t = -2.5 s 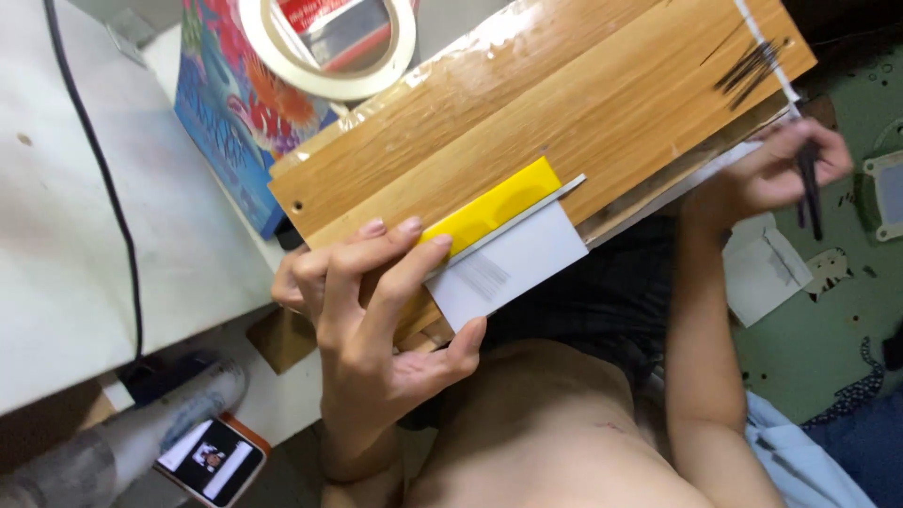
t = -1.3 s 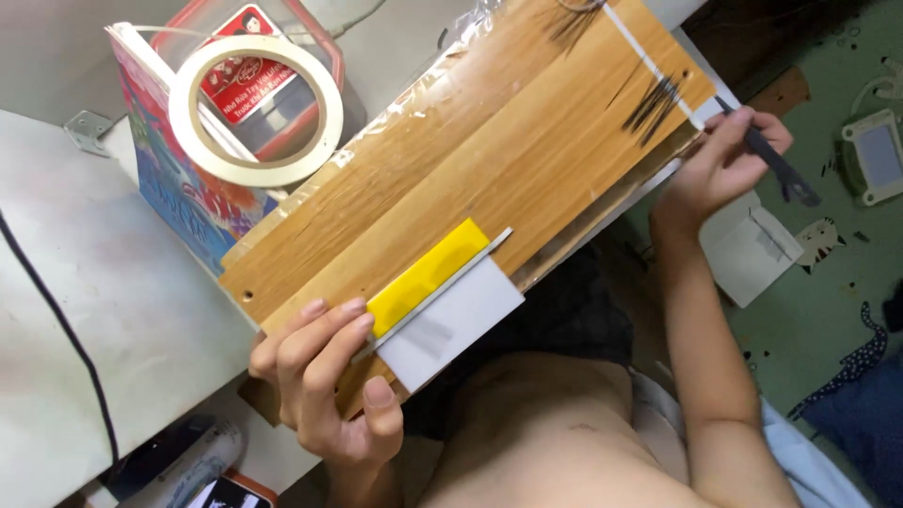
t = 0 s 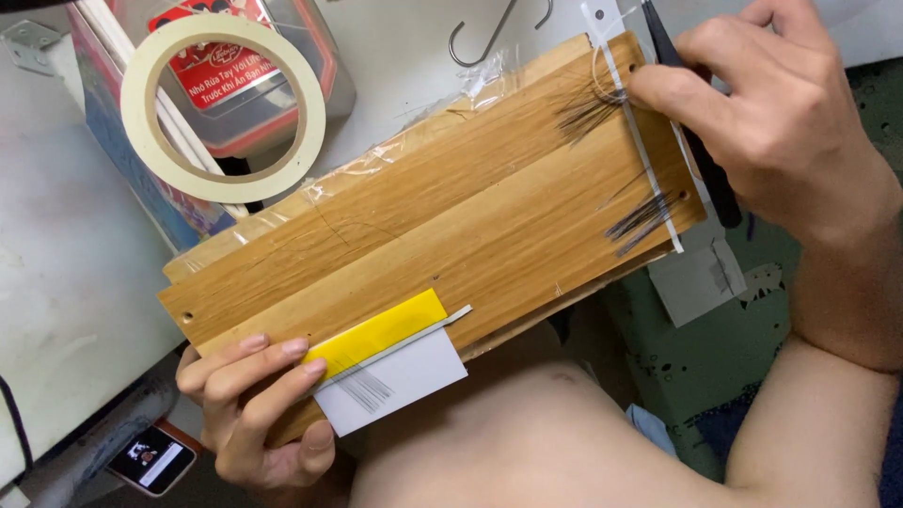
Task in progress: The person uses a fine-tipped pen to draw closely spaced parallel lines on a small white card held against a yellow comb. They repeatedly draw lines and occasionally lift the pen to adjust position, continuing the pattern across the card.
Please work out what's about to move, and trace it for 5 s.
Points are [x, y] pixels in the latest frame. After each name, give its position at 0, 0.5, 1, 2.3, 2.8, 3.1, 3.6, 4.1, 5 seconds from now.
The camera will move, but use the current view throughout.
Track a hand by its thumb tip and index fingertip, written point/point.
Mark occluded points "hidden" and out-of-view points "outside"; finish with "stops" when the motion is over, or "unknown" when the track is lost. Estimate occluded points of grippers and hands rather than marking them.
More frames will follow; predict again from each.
black fine-tipped tweezers: [691, 120] [825, 87] [765, 76] [726, 63] [717, 64] [718, 70] [718, 61] [720, 62] [508, 266]
left hand: [319, 432]/[315, 368] [370, 446]/[315, 386] [373, 413]/[313, 368] [277, 440]/[323, 399] [307, 431]/[328, 386] [319, 416]/[325, 381] [328, 408]/[325, 381] [329, 407]/[324, 379] [352, 397]/[320, 362]
right hand: [669, 86]/[642, 71] outside/[731, 30] [669, 28]/[681, 77] [651, 17]/[678, 7] [655, 18]/[675, 8] [664, 18]/[675, 4] [676, 9]/outside [681, 9]/[704, 0] [439, 254]/[490, 277]

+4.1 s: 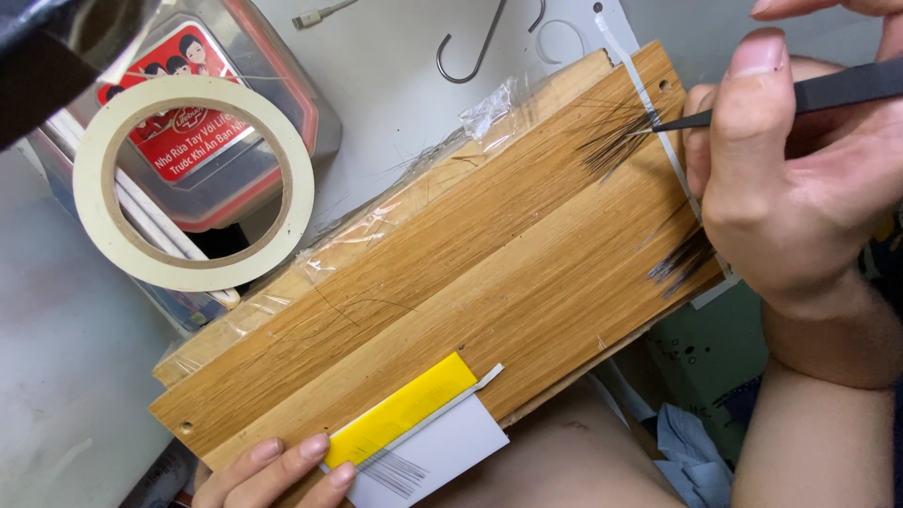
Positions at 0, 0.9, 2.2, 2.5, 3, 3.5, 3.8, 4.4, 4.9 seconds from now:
black fine-tipped tweezers: [811, 96] [571, 405] [510, 285] [507, 285] [512, 280] [521, 270] [508, 284] [468, 327] [415, 477]
single dark hair strand: hidden hidden [392, 288] [396, 294] [402, 294] [399, 276] [402, 299] [362, 387] [330, 457]
left hand: [353, 487]/[344, 466] outside/[338, 475] outside/[328, 481] outside/[326, 480] outside/[327, 478] outside/[324, 479] outside/[329, 478] [360, 502]/[317, 465] [345, 507]/[307, 465]
right hand: [753, 31]/[784, 17] [476, 389]/[540, 399] [439, 266]/[462, 231] [447, 259]/[467, 227] [444, 257]/[467, 225] [454, 243]/[480, 206] [444, 258]/[465, 231] [466, 301]/[431, 278] [356, 491]/[404, 484]

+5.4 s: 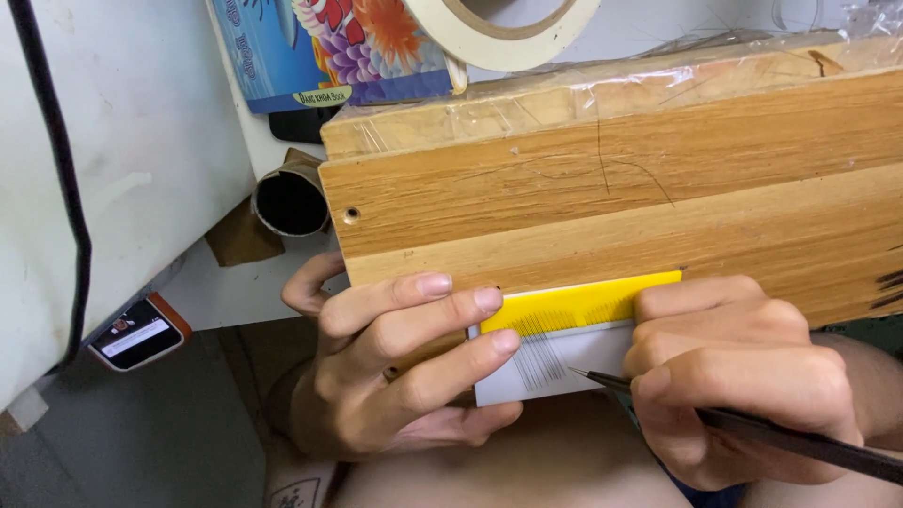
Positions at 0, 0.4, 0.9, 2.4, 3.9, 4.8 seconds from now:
black fine-tipped tweezers: [745, 425] [739, 430] [733, 431] [733, 426] [723, 432] [725, 432]
left hand: [513, 408]/[502, 341] [509, 409]/[501, 343] [509, 409]/[498, 339] [478, 478]/[518, 328] [475, 450]/[514, 323] [482, 443]/[533, 336]
right hand: [650, 408]/[669, 417] [639, 403]/[661, 409] [628, 406]/[652, 408] [638, 409]/[651, 406] [621, 397]/[648, 403] [627, 403]/[650, 408]

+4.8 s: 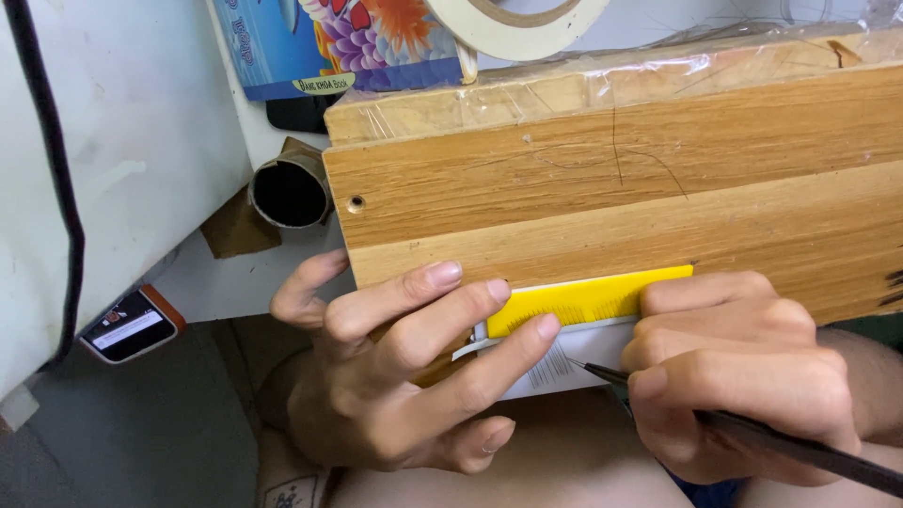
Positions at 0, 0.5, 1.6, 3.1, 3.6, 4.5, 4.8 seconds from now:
left hand: [497, 439]/[547, 331] [497, 433]/[546, 329] [493, 426]/[543, 327] [499, 422]/[530, 310] [498, 424]/[529, 308] [492, 428]/[549, 329] [493, 426]/[549, 331]

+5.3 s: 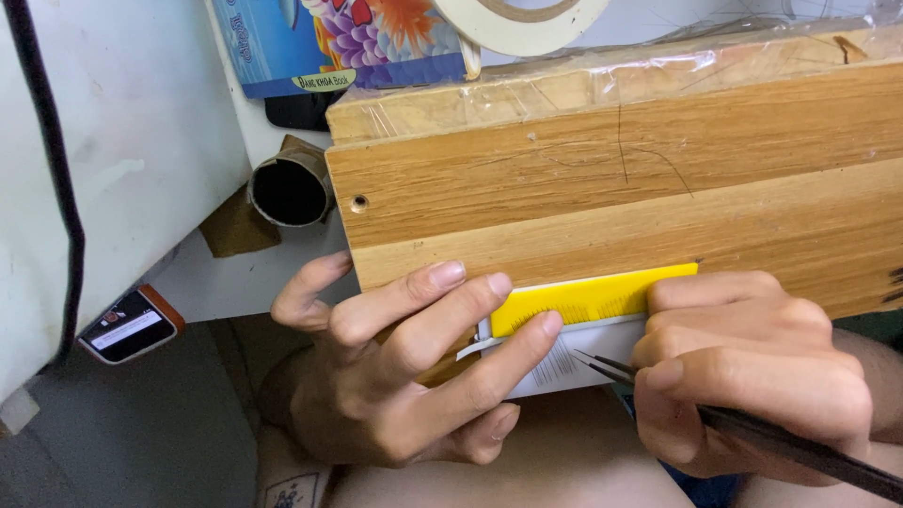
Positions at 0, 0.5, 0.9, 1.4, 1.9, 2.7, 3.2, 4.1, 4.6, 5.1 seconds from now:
left hand: [498, 423]/[553, 330] [495, 427]/[545, 328] [491, 427]/[543, 335] [503, 437]/[561, 340] [514, 438]/[571, 337] [495, 429]/[543, 332] [493, 427]/[543, 328] [494, 418]/[535, 325] stops

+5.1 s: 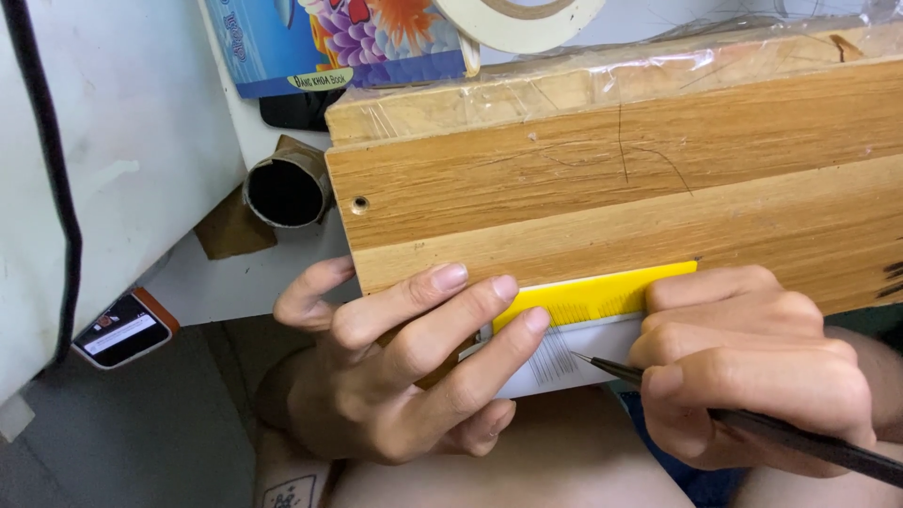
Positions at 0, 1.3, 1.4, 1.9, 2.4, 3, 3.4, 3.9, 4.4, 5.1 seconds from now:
black fine-tipped tweezers: [751, 422] [747, 422] [747, 422] [747, 424] [744, 418] [745, 417] [742, 417] [742, 416] [742, 416] [898, 455]
left hand: [496, 421]/[537, 323] [512, 425]/[560, 337] [509, 425]/[562, 336] [515, 424]/[563, 335] [503, 416]/[547, 328] [510, 425]/[554, 336] [505, 418]/[547, 327] [507, 414]/[545, 328] [505, 414]/[547, 324] [545, 407]/[569, 327]
right hand: [650, 383]/[680, 397] [643, 377]/[676, 393] [645, 377]/[671, 391] [641, 363]/[673, 388] [642, 380]/[668, 379] [640, 376]/[670, 383] [637, 373]/[661, 375] [636, 374]/[664, 377] [640, 378]/[667, 377] [847, 455]/[838, 455]

